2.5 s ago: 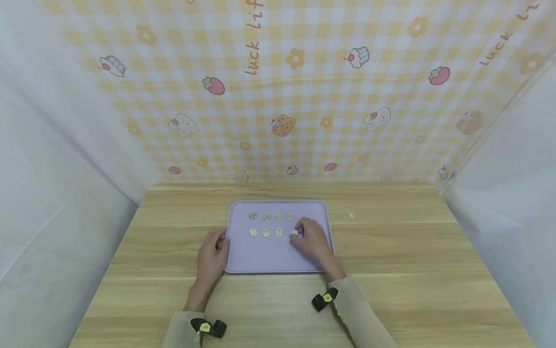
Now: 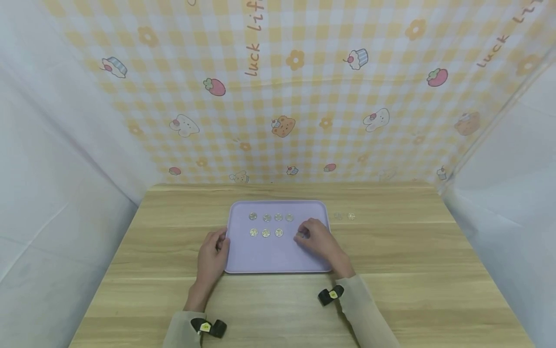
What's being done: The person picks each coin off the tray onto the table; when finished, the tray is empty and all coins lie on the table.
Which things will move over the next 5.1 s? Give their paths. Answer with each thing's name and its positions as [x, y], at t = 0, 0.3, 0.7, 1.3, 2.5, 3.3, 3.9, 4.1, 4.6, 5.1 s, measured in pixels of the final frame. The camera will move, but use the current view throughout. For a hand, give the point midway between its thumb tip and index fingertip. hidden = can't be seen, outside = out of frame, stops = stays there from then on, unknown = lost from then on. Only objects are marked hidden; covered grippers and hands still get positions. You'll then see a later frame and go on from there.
right hand: [294, 238] [295, 234] [298, 231] [306, 223] [321, 216] [329, 215] [341, 212] [346, 211] [355, 212] [361, 215]

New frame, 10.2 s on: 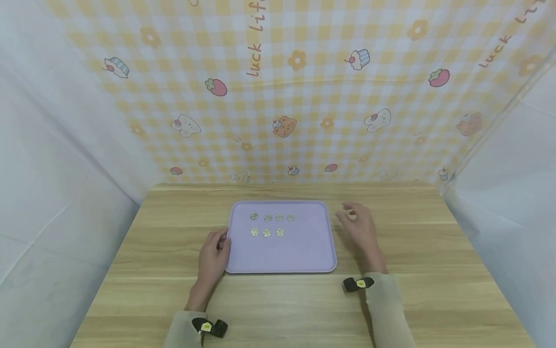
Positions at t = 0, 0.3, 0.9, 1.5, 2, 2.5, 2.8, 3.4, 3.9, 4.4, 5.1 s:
right hand: [338, 209] [332, 211] [326, 212] [314, 217] [304, 221] [295, 223] [289, 220] [285, 217] [286, 218] stops

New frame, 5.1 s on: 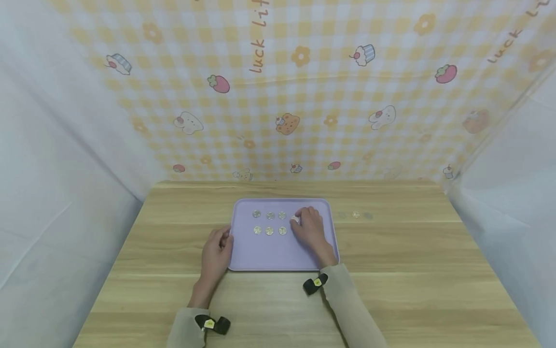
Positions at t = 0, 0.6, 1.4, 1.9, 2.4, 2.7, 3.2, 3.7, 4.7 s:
right hand: [291, 219] [289, 219] [289, 221] [290, 220] [291, 218] [296, 216] [306, 211] [324, 208] [352, 208]

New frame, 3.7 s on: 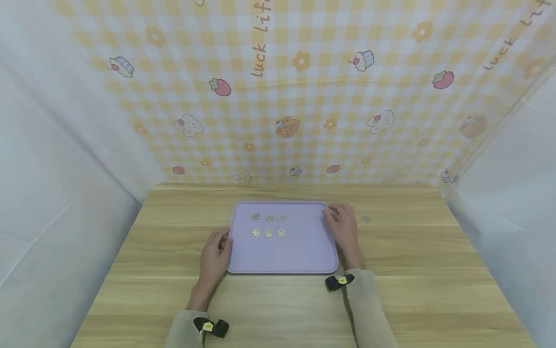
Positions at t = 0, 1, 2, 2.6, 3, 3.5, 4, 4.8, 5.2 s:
right hand: [323, 210] [351, 210] [380, 217] [378, 219] [378, 219] stops

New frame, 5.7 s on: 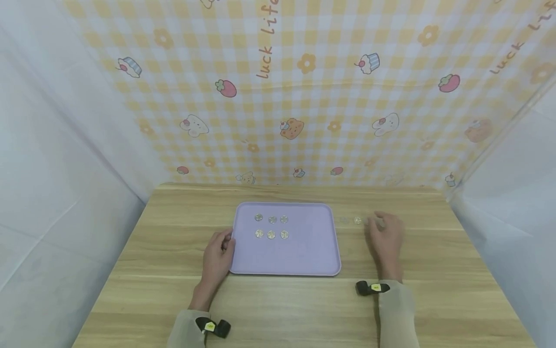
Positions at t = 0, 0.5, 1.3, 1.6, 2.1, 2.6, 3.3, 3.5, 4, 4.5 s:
right hand: [372, 216] [359, 215] [333, 218] [328, 220] [319, 222] [312, 223] [307, 223] [299, 225] [281, 231] [278, 234]

